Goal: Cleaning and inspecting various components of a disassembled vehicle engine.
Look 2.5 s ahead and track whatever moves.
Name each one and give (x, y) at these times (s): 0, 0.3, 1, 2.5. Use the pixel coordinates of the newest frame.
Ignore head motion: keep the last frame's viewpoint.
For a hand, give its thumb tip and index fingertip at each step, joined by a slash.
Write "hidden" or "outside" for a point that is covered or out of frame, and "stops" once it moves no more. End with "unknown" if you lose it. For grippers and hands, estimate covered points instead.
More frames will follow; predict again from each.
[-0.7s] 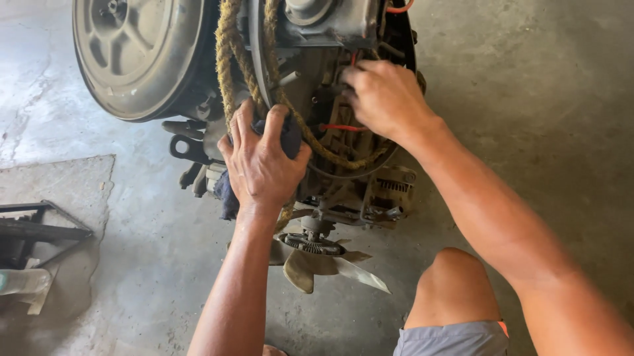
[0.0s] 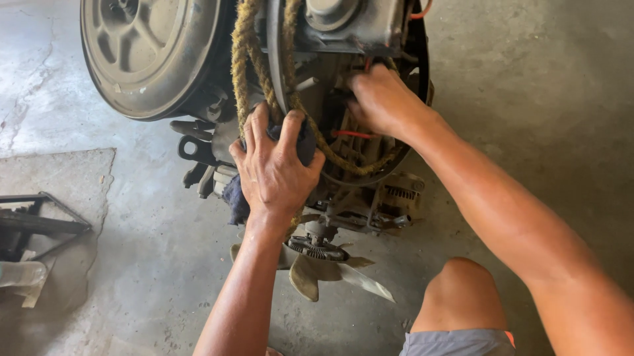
dark blue rag: (237, 198) (237, 195) (235, 200) (345, 322)
red spark plug wire with black boot: (367, 65) (361, 63) (372, 121) (359, 134)
left hand: (315, 152)/(297, 114) (316, 151)/(298, 114) (313, 147)/(297, 116) (352, 327)/(361, 314)
right hand: (359, 108)/(358, 96) (345, 108)/(348, 101) (391, 136)/(392, 131) (329, 290)/(323, 265)

